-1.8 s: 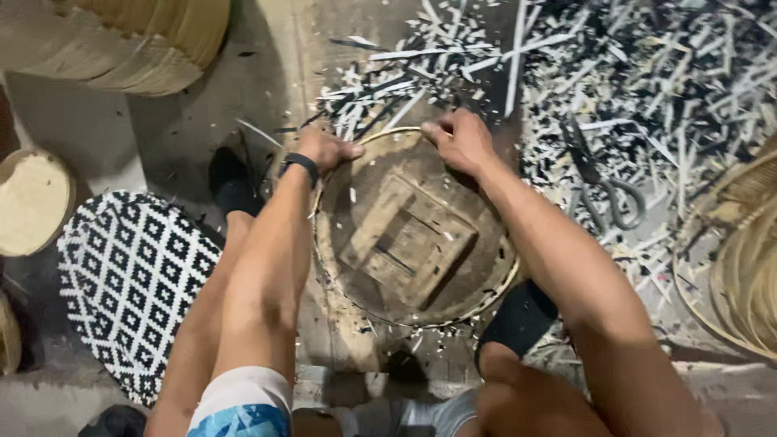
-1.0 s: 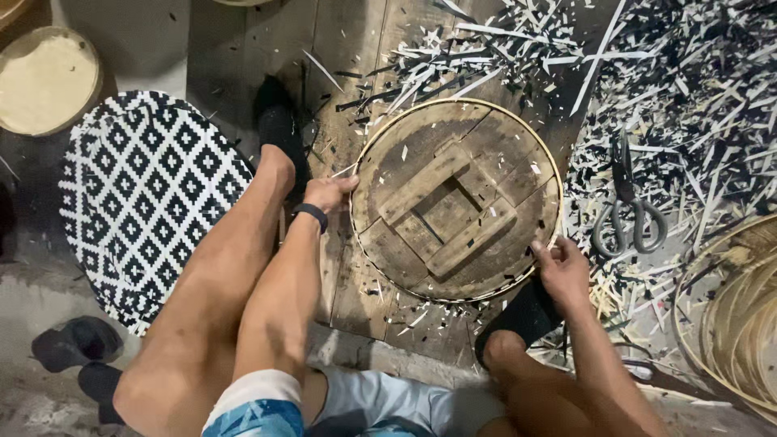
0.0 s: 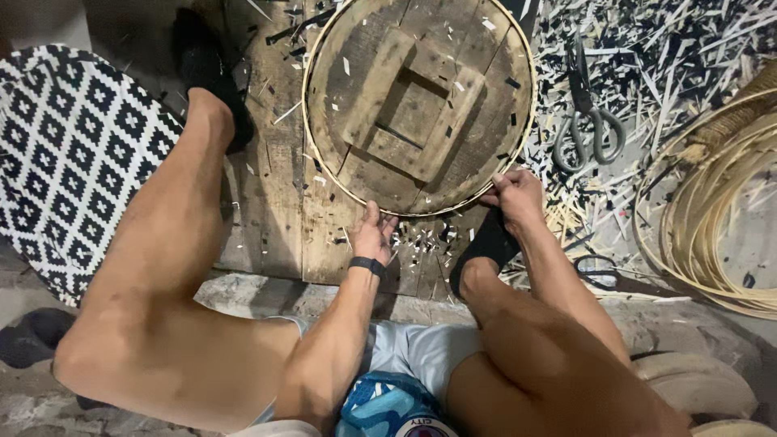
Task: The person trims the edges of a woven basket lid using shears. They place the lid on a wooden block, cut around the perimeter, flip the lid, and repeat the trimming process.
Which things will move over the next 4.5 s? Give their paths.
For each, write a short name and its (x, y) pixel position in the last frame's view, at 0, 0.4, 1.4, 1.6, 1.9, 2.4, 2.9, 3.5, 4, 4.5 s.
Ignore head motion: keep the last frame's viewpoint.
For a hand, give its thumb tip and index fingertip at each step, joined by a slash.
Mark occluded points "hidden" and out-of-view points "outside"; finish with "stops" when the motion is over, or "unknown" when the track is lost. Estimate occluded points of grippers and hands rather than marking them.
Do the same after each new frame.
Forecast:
round wooden mold block with handle: (419, 103) (425, 102) (435, 95) (428, 100) (412, 51) (560, 44) (555, 206) (544, 89) hidden hidden
black-and-white woven lid with bamboo rim: (419, 103) (426, 102) (435, 95) (435, 104) (402, 35) outside outside (392, 32) (450, 71) (448, 52)
left hand: (372, 204)/(378, 206) (378, 201)/(380, 200) (317, 104)/(319, 123) (318, 96)/(315, 100) (271, 19)/(282, 33) (479, 47)/outside outside outside (376, 44)/outside (475, 206)/(489, 168)
right hand: (496, 172)/(497, 178) (492, 180)/(494, 183) (418, 130)/(428, 111) (373, 76)/(387, 77) (410, 43)/(400, 42) (533, 62)/(506, 34) (611, 196)/(571, 165) (543, 142)/(519, 144) (568, 140)/(576, 159) (615, 178)/(671, 162)

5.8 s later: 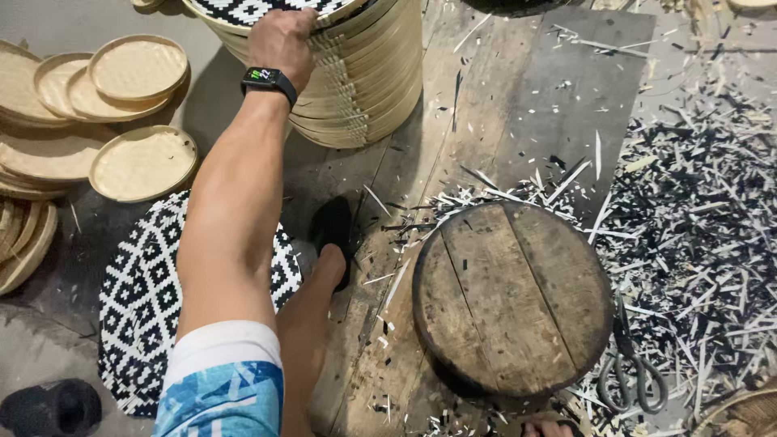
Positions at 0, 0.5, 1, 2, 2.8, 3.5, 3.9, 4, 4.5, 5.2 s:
black-and-white woven lid with bamboo rim: (279, 7) (271, 15) hidden hidden hidden hidden hidden hidden (381, 30) (381, 30)
round black-and-white woven mat: (182, 301) (182, 301) (195, 283) (323, 274) (509, 281) (496, 278) (513, 302) stops
left hand: (295, 35)/(309, 16) (300, 50)/(310, 25) (280, 309)/(243, 264) (282, 326)/(312, 300) (410, 259)/(399, 259) (393, 256)/(385, 248) (372, 228)/(353, 209) (390, 226)/(379, 209) (558, 309)/(602, 325) (474, 342)/(490, 379)
right hand: (522, 410)/(526, 404) (523, 407)/(527, 402) (522, 411)/(526, 404) (571, 393)/(565, 404) (590, 339)/(592, 332) outside outside outside outside outside/(550, 434)

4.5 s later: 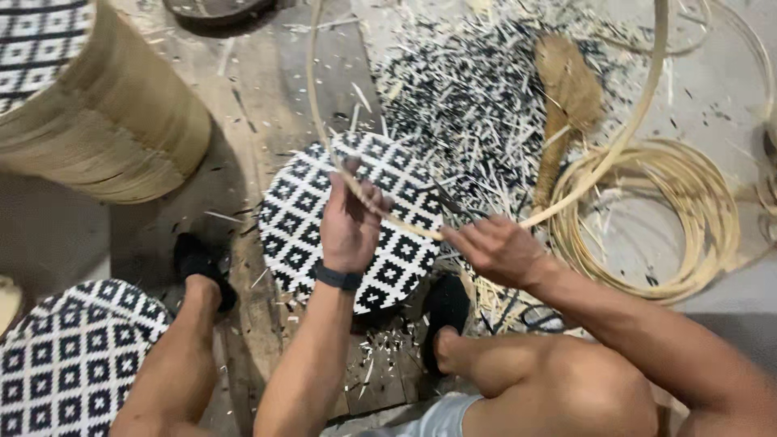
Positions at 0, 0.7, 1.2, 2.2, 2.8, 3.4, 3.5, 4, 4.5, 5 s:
thin bamboo hoop: (488, 85) (424, 272) (378, 312) (378, 290) (345, 195) (335, 186) (339, 189) (360, 235) (354, 214) (340, 199)
left hand: (328, 176)/(358, 169) (287, 228)/(314, 243) (250, 264)/(294, 294) (262, 258)/(277, 283) (299, 283)/(303, 290) (223, 239)/(245, 236) (231, 243)/(246, 245) (237, 247)/(244, 268) (237, 239)/(247, 251) (219, 223)/(240, 224)
right hand: (463, 241)/(445, 226) (321, 271)/(306, 215) (289, 302)/(305, 268) (307, 207)/(352, 207) (446, 60)/(423, 83) (438, 131)/(418, 147) (438, 130)/(421, 152) (418, 136)/(429, 158) (436, 135)/(436, 158) (441, 143)/(424, 158)

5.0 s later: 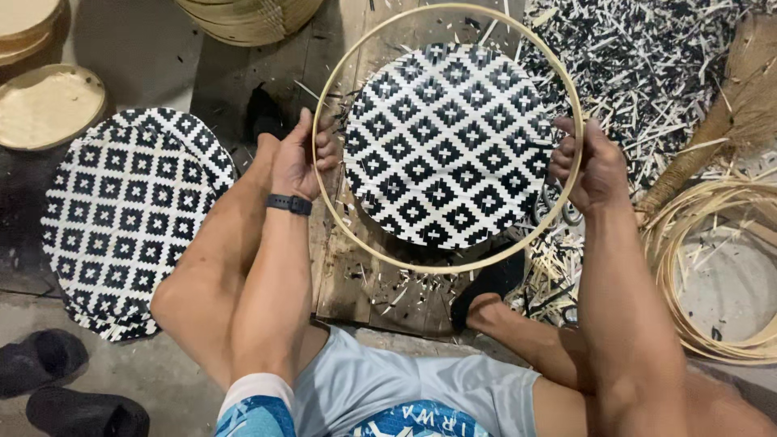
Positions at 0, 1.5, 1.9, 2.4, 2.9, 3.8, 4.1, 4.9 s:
round black-and-white woven mat: (447, 146) (447, 146) (447, 146) (447, 146) (448, 139) (457, 147) (445, 156) (444, 163)
thin bamboo hoop: (447, 137) (438, 133) (433, 139) (436, 137) (450, 145) (454, 150) (445, 157) (445, 162)
left hand: (304, 113)/(326, 123) (348, 144)/(343, 138) (345, 149)/(340, 143) (346, 149)/(339, 144) (438, 61)/(436, 63) (454, 59)/(449, 63) (452, 63)/(438, 75) (446, 69)/(429, 79)
right hand: (596, 117)/(561, 126) (520, 154)/(526, 151) (516, 155)/(521, 154) (517, 157)/(522, 153) (407, 236)/(411, 201) (470, 74)/(478, 57) (480, 65)/(476, 83) (511, 104)/(504, 124)

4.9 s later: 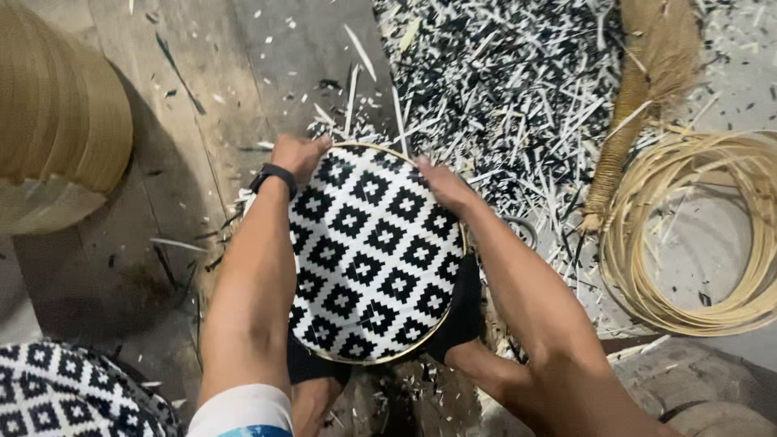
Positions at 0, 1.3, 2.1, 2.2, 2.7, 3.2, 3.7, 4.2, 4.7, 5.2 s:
round wooden mold block with handle: hidden hidden hidden hidden hidden hidden hidden (329, 185) (372, 278) (372, 244)
round black-and-white woven mat: (367, 252) (356, 263) (363, 268) (366, 270) (361, 377) (361, 377) (358, 243) (333, 229) (372, 276) (372, 244)
thin bamboo hoop: (367, 252) (360, 260) (364, 268) (366, 268) (362, 376) (362, 376) (358, 242) (333, 220) (372, 280) (372, 243)
left hand: (329, 138)/(316, 150) (239, 234)/(256, 251) (258, 280)/(246, 276) (270, 305)/(262, 295) outside unknown
right hand: (418, 156)/(421, 167) (263, 181)/(316, 167) (353, 357)/(339, 338) (355, 357)/(340, 338) (465, 368)/(482, 350) (507, 323)/(517, 285) (460, 184)/(456, 198) (553, 125)/(506, 158) (492, 200)/(470, 208) (389, 233)/(395, 177)

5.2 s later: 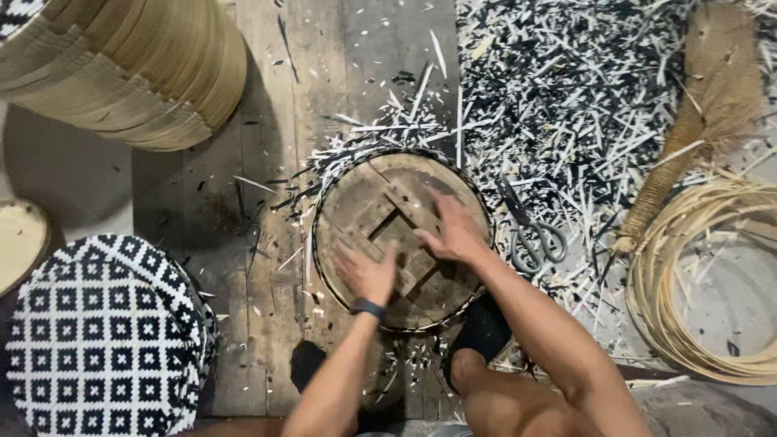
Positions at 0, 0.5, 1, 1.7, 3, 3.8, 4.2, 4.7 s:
round wooden mold block with handle: (402, 239) (402, 248) (389, 237) (391, 235) (384, 236) (384, 241) (385, 242) (386, 247)
round black-and-white woven mat: (402, 240) (401, 248) (389, 239) (391, 237) (385, 239) (384, 245) (385, 247) (386, 252)
thin bamboo hoop: (402, 240) (401, 249) (389, 239) (390, 236) (385, 238) (384, 244) (386, 246) (386, 250)
large metal shears: (528, 231) (528, 231) (517, 226) (499, 254) (498, 260) (496, 250) (494, 237) (484, 218)
left hand: (388, 244)/(328, 238) (387, 259)/(335, 234) (370, 241)/(351, 197) (385, 256)/(333, 252) (370, 248)/(336, 217) (365, 250)/(341, 210) stops
right hand: (418, 232)/(431, 186) (417, 250)/(431, 206) (521, 259)/(541, 241) (501, 265)/(509, 256) (495, 263)/(510, 259) (500, 257)/(507, 259) (499, 247)/(506, 250) (494, 229)/(506, 231)

